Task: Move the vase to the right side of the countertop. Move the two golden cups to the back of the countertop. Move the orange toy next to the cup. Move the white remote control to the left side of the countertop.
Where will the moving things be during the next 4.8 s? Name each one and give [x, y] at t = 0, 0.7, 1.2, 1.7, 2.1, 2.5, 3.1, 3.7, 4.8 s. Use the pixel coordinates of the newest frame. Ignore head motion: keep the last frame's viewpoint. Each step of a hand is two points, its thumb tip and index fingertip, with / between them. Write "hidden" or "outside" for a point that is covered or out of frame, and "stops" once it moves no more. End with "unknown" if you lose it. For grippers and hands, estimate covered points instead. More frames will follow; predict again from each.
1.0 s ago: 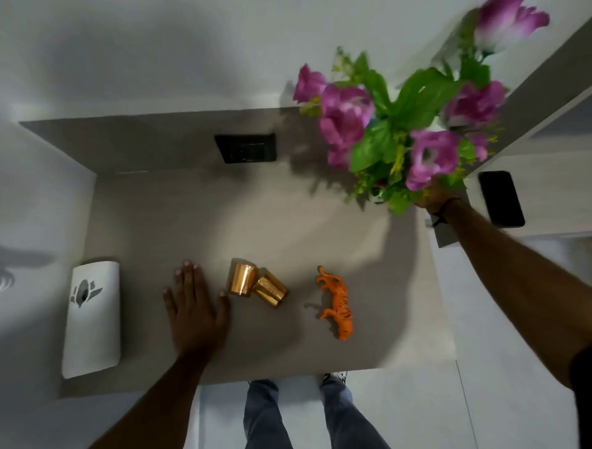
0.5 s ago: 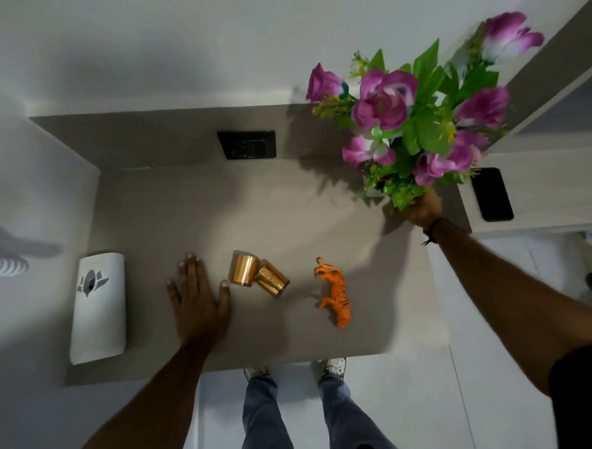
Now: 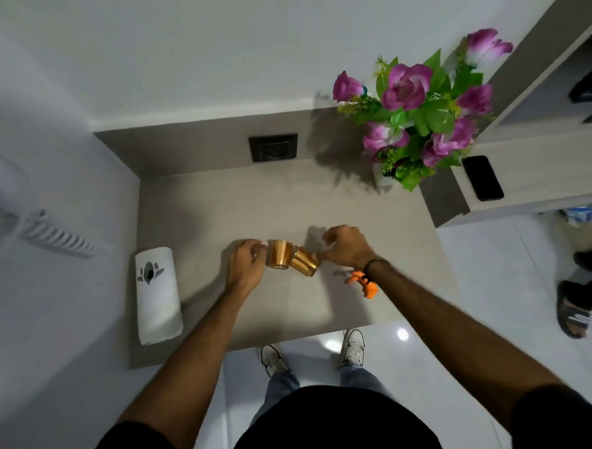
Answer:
golden candle cup: [279, 254] [265, 213] [265, 187] stops
golden candle cup: [304, 262] [310, 214] [306, 184] stops
orange toy tiger: [364, 281] [364, 281] [364, 281] [364, 281] [359, 262] [347, 182] stops
white air freshener dispenser: [158, 294] [158, 294] [158, 294] [158, 294] [158, 294] [158, 294] [158, 294] [156, 286] [181, 241]
left hand: [262, 245]/[262, 248] [273, 224]/[260, 210] [273, 202]/[254, 185] [293, 269]/[273, 243] [293, 268]/[272, 242] [295, 268]/[273, 244] [294, 267]/[273, 243] [177, 282]/[134, 269] [193, 270]/[159, 254]
right hand: [316, 255]/[325, 241] [307, 223]/[317, 216] [296, 197]/[312, 178] [358, 253]/[372, 246] [351, 256]/[360, 259] [344, 175]/[352, 185] [349, 216]/[365, 214] [252, 275]/[264, 241] [210, 256]/[207, 240]

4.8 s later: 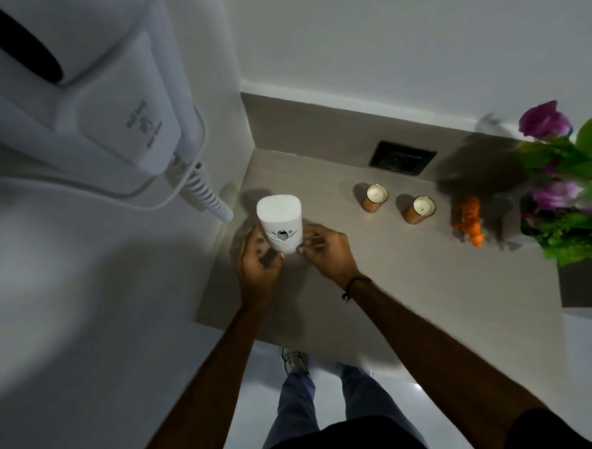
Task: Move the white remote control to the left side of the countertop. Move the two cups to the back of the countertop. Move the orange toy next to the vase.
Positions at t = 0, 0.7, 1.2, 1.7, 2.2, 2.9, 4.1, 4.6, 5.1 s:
vase of pink flowers: [561, 199] [561, 199] [561, 199] [561, 199] [561, 199] [561, 199] [561, 199] [561, 199] outside
golden candle cup: [375, 197] [375, 197] [375, 197] [375, 197] [376, 194] [372, 173] stops
golden candle cup: [420, 209] [420, 209] [420, 209] [420, 209] [426, 202] [420, 180] stops
orange toy tiger: [471, 220] [471, 220] [471, 220] [471, 220] [471, 220] [471, 220] [472, 206] [472, 212] [472, 212]
white air freshener dispenser: [281, 225] [264, 143] [258, 133] stops
left hand: [280, 257]/[256, 229] [270, 174]/[252, 161] [263, 160]/[252, 156] [334, 228]/[330, 214] [381, 205]/[372, 186] [380, 183]/[365, 165] [379, 250]/[360, 221] stops
right hand: [302, 249]/[302, 232] [285, 164]/[278, 148] [285, 159]/[274, 143] [376, 246]/[373, 243] [410, 209]/[428, 203] [407, 187]/[424, 179] [470, 208]/[479, 209] [510, 255]/[520, 269] [528, 237]/[533, 244]

